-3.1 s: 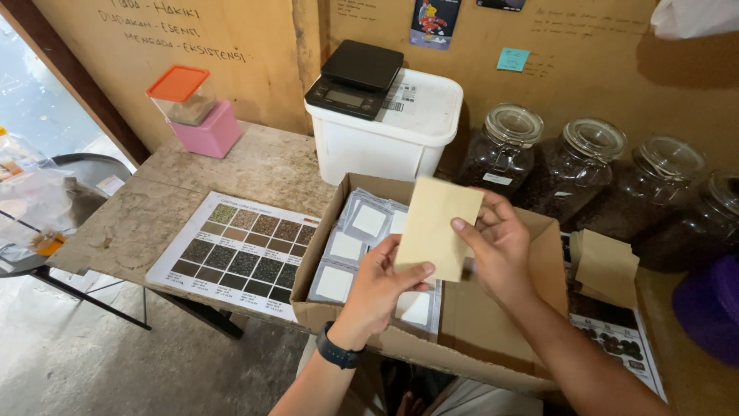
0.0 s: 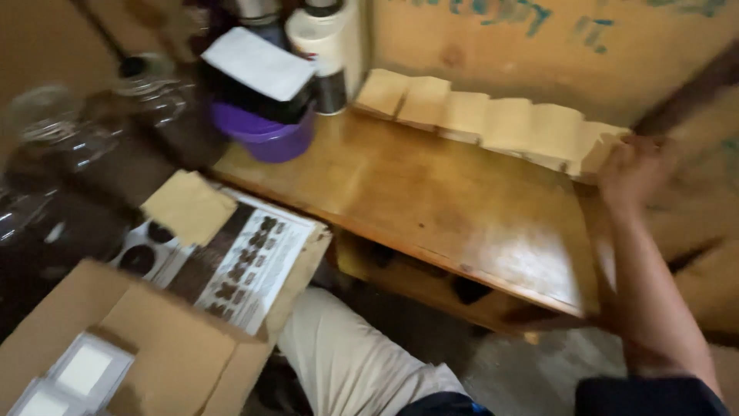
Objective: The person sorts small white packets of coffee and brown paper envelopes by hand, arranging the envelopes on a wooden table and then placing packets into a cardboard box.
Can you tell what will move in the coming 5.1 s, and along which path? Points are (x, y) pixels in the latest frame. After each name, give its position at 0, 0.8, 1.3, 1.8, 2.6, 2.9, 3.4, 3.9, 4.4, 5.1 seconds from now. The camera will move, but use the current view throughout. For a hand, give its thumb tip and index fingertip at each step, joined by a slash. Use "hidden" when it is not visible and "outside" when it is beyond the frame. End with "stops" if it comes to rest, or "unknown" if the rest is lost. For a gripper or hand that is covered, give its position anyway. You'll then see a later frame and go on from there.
brown paper envelope: (191, 208) (191, 208) (164, 222) (87, 385) outside outside outside outside outside outside
left hand: (78, 369)/(115, 378) outside outside outside outside outside outside outside outside outside
right hand: (621, 152)/(620, 143) (211, 244)/(198, 237) (200, 214)/(172, 214) (101, 351)/(96, 353) outside outside outside outside outside outside

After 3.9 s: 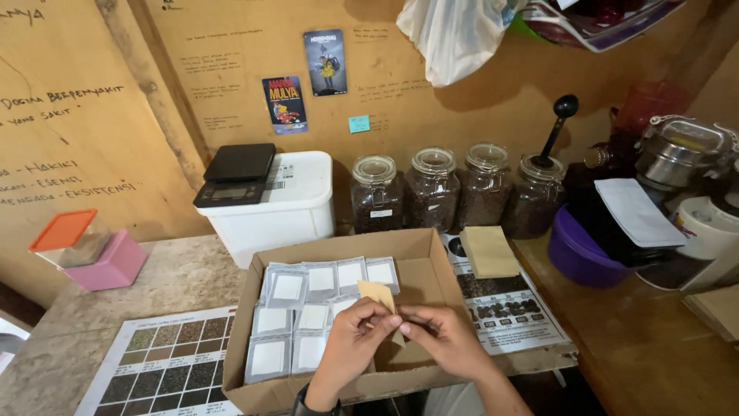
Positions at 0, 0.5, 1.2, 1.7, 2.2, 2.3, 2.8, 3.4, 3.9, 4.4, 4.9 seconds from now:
brown paper envelope: (379, 303) (376, 300) (371, 293) (361, 299) (350, 302) (358, 310) (359, 340) (364, 351) (381, 349) (373, 354) (293, 323)
left hand: (398, 317)/(395, 326) (397, 320)/(391, 332) (388, 316)/(384, 324) (384, 316)/(380, 326) (376, 327)/(372, 333) (378, 333)/(365, 320) (346, 327)/(321, 290) (357, 347)/(329, 291) (347, 352)/(339, 285) (336, 347)/(328, 285) (244, 312)/(257, 295)
right hand: (401, 326)/(392, 308) (399, 330)/(387, 310) (401, 322)/(390, 304) (399, 327)/(395, 322) (387, 334)/(385, 325) (393, 336)/(390, 329) (385, 372)/(385, 368) (387, 392)/(376, 379) (379, 384)/(373, 364) (367, 391)/(370, 376) (373, 344)/(353, 330)

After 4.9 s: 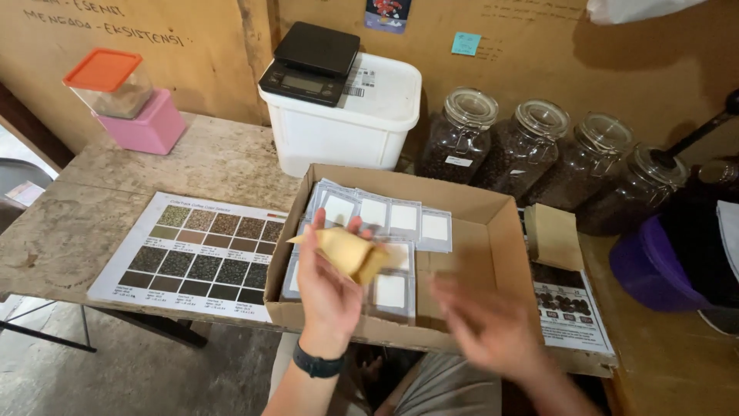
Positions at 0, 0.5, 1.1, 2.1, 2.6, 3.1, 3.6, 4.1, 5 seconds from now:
brown paper envelope: (344, 252) (334, 245) (338, 242) (343, 230) (340, 227) (343, 229) (355, 230) (362, 231) (377, 229)
small white coffee packet: (434, 228) (434, 228) (405, 215) (424, 216) (410, 231) (402, 235) (401, 233) (396, 241) hidden
left hand: (312, 231)/(324, 214) (290, 221)/(314, 210) (293, 219)/(319, 208) (302, 218)/(313, 213) (304, 218)/(307, 210) (312, 226)/(309, 206) (315, 221)/(325, 207) (321, 215)/(345, 203) (338, 220)/(362, 206)
right hand: (445, 308)/(432, 288) (408, 232)/(403, 223) (409, 227)/(407, 226) (430, 221)/(438, 209) (416, 234)/(419, 234) (413, 242)/(415, 233) (420, 234)/(415, 231) (414, 241)/(408, 235) (411, 239)/(400, 235)

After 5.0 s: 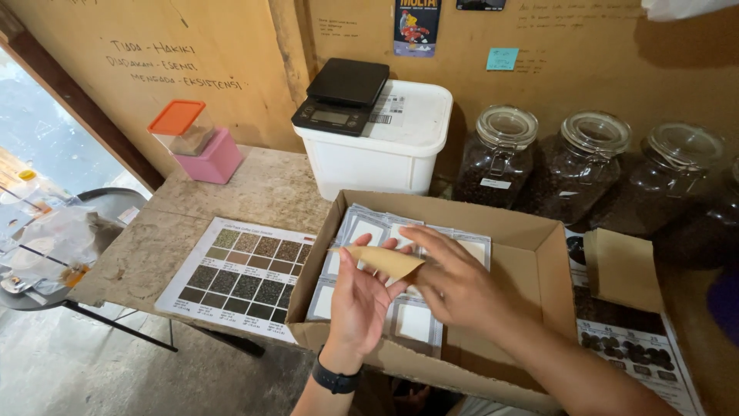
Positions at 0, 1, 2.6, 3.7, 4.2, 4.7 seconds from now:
brown paper envelope: (383, 262) (423, 266) hidden hidden outside hidden
left hand: (344, 252)/(372, 238) (420, 277)/(424, 262) unknown
right hand: (417, 274)/(406, 269) (425, 259)/(417, 249) outside unknown

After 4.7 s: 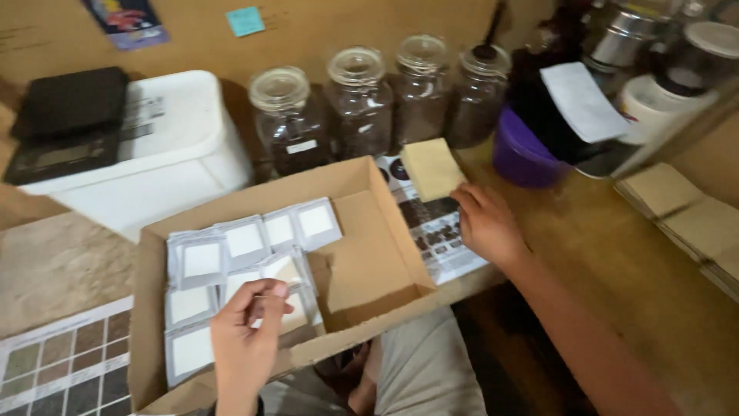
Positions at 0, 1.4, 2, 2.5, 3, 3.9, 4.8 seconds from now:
brown paper envelope: (433, 169) (423, 209) (324, 276) (320, 276) (321, 288) (320, 292) (301, 294)
left hand: (280, 290)/(284, 293) (278, 288)/(286, 292) (277, 290)/(275, 314) (298, 289)/(290, 287) (343, 296)/(312, 307) (328, 311)/(326, 321) (324, 322)/(307, 320)
right hand: (464, 212)/(455, 194) (456, 206)/(451, 204) (340, 264)/(341, 268) (344, 267)/(337, 273) (346, 284)/(331, 267) (336, 300)/(324, 282) (328, 309)/(321, 298)

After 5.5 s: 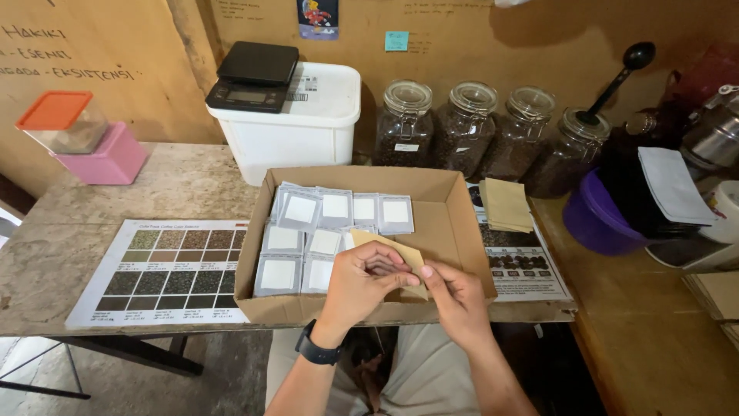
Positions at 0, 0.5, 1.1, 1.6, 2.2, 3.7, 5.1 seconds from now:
brown paper envelope: (393, 257) (386, 252) (393, 255) (389, 251) (381, 264) (387, 279) (360, 265)
left hand: (418, 277)/(402, 268) (417, 269)/(409, 269) (416, 268)/(410, 271) (415, 270)/(412, 272) (407, 287)/(403, 292) (391, 271)/(363, 222) (332, 250)/(330, 213)
right hand: (425, 268)/(412, 274) (417, 277)/(409, 264) (421, 276)/(407, 264) (419, 283)/(405, 267) (421, 288)/(418, 276) (416, 315)/(409, 314) (379, 322)/(380, 298)

